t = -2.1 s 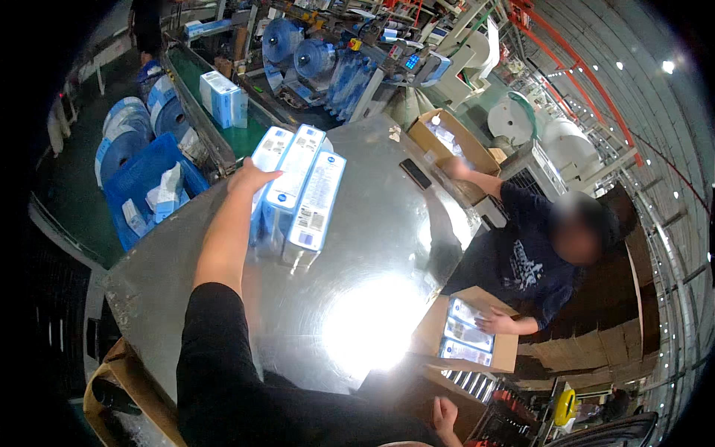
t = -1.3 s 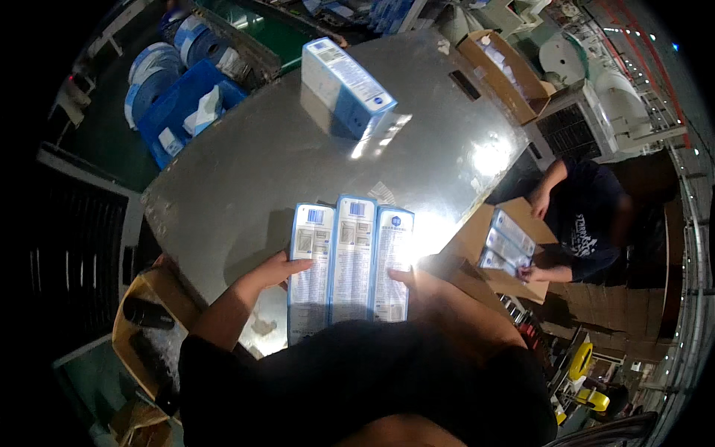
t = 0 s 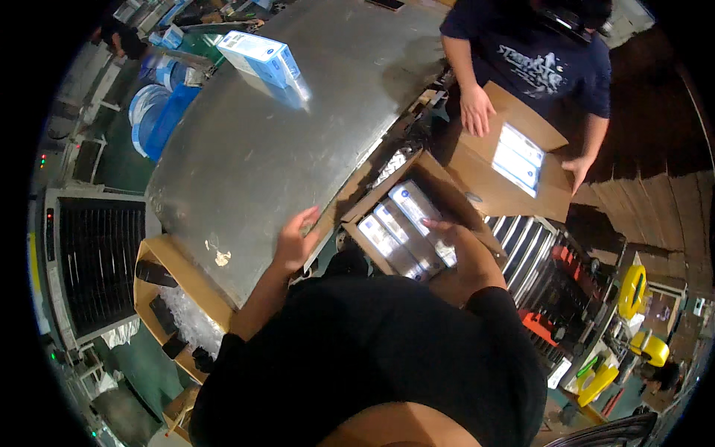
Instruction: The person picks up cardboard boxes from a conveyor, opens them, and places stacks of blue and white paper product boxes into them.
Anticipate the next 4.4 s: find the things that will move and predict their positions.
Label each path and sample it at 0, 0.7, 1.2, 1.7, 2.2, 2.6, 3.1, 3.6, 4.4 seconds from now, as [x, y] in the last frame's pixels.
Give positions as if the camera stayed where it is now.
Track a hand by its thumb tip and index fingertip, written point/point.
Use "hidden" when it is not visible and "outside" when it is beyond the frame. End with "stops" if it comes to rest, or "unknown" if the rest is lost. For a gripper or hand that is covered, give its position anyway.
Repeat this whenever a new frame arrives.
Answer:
bunch of three blue and white paper packs: [407, 232] [397, 219] [381, 216] stops
blue and white paper pack: [263, 61] [263, 61] [291, 61] [315, 73] [338, 87] [355, 93] [349, 99] [321, 136] [394, 84]
blue and white paper pack: hidden [172, 34] [172, 34] [208, 45] [263, 84] [305, 94] [317, 100] [298, 146] [323, 97]
blue and white paper pack: hidden hidden [145, 40] [145, 40] [145, 40] [145, 40] [242, 51] [214, 134] [232, 129]
left hand: [315, 231]/[314, 209] [284, 184]/[277, 171] [320, 66]/[315, 61] [284, 62]/[278, 54] [327, 115]/[311, 84] [330, 110]/[317, 92] [284, 46]/[272, 42] [272, 190]/[275, 172] [277, 192]/[277, 158]
right hand: [423, 225]/[434, 220] [383, 218]/[390, 221] [392, 233]/[399, 237] [379, 189]/[385, 190] [342, 118]/[355, 91] [329, 126]/[340, 102] [326, 127]/[336, 106] [323, 190]/[322, 148] [363, 179]/[365, 142]

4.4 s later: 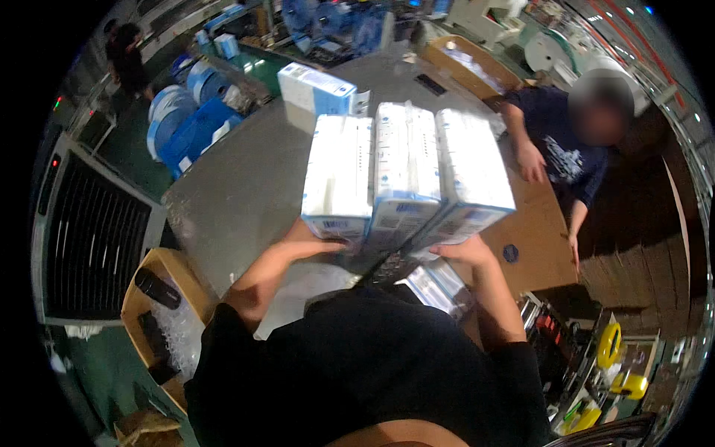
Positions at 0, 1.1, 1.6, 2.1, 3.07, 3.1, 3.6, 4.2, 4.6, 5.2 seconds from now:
blue and white paper pack: [467, 179] [460, 287] [462, 290] [462, 290] hidden hidden hidden hidden hidden hidden
blue and white paper pack: [404, 173] [445, 299] [450, 299] [450, 299] hidden hidden hidden hidden hidden hidden
blue and white paper pack: [338, 179] [431, 315] [437, 306] [437, 306] hidden hidden hidden hidden hidden hidden
brown cardboard carton: [438, 293] [438, 293] [438, 293] [438, 293] [454, 305] [454, 304] [451, 308] [548, 341] [564, 351] [572, 375]
small clear plastic bag: hidden hidden [203, 356] [383, 298] hidden hidden hidden hidden hidden hidden
left hand: [343, 247]/[345, 215] [210, 337]/[203, 342] [197, 347]/[194, 343] [350, 296]/[347, 277] [404, 321]/[417, 301] [407, 317]/[418, 298] [398, 303]/[403, 279] [503, 348]/[517, 317] [521, 356]/[535, 327] [431, 327]/[433, 318]
right hand: [433, 250]/[432, 220] [439, 320]/[446, 301] [424, 330]/[434, 320] [388, 301]/[391, 304] [467, 322]/[469, 316] [462, 324]/[464, 315] [445, 339]/[461, 322] [528, 344]/[541, 338] [527, 362]/[537, 362] outside

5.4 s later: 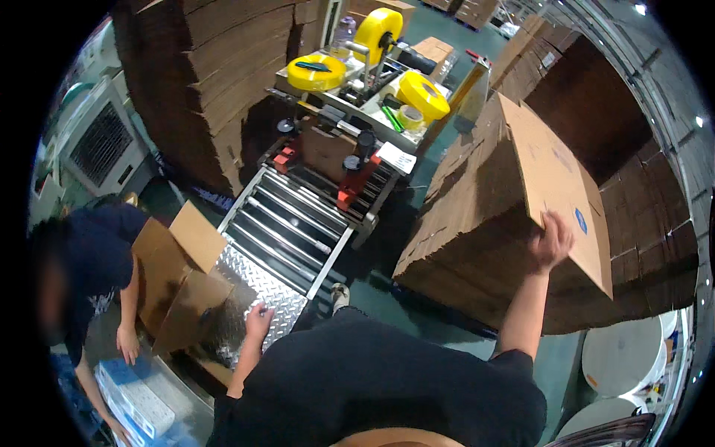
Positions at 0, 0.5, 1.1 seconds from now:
flattened cardboard carton: [559, 190] [392, 310] [239, 359]
left hand: [271, 311]/[263, 303] [202, 331]/[194, 320] [192, 396]/[180, 407]
right hand: [544, 222]/[543, 217] [553, 351]/[550, 277] [287, 298]/[274, 291]

